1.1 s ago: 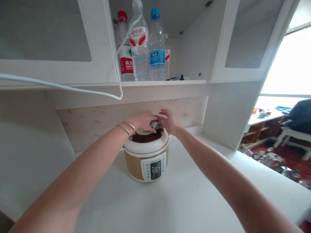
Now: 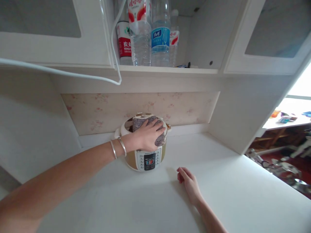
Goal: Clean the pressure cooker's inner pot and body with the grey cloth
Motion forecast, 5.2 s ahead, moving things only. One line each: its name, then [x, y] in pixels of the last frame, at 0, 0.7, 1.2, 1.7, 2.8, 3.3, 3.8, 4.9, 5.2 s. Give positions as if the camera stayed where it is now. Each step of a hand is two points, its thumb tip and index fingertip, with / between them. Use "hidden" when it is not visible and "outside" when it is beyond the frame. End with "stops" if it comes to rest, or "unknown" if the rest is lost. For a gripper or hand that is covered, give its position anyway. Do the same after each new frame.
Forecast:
grey cloth: [148, 128] [161, 122] [130, 128] [129, 119] [174, 194] [232, 194] [230, 196] [231, 199] [231, 199]
gold and white pressure cooker: [144, 143] [144, 143] [144, 143] [144, 143] [144, 143] [144, 143] [155, 141] [197, 138] [197, 138]
left hand: [161, 148]/[167, 130] [174, 122]/[171, 121] [137, 136]/[137, 124] [132, 113]/[130, 112] [158, 189]/[164, 177] [120, 151]/[121, 146] [136, 148]/[137, 142] [151, 181]/[147, 189] [121, 184]/[117, 197]
right hand: [180, 169]/[177, 174] [178, 169]/[177, 175] [175, 172]/[173, 178] [175, 172]/[173, 178] [182, 195]/[177, 187] [241, 191]/[243, 193] [247, 197]/[249, 194] [227, 196]/[228, 190] [138, 191]/[137, 184]

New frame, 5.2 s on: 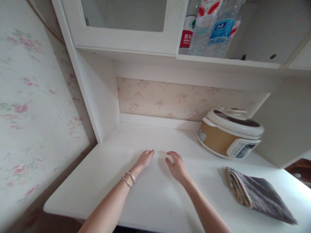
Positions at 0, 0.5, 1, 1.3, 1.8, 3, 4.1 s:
left hand: [155, 150]/[152, 158] [154, 158]/[157, 160] [155, 159]/[158, 160] stops
right hand: [169, 158]/[167, 155] [156, 164]/[152, 160] [157, 163]/[152, 163] [157, 164]/[152, 163] [157, 163]/[153, 163] stops

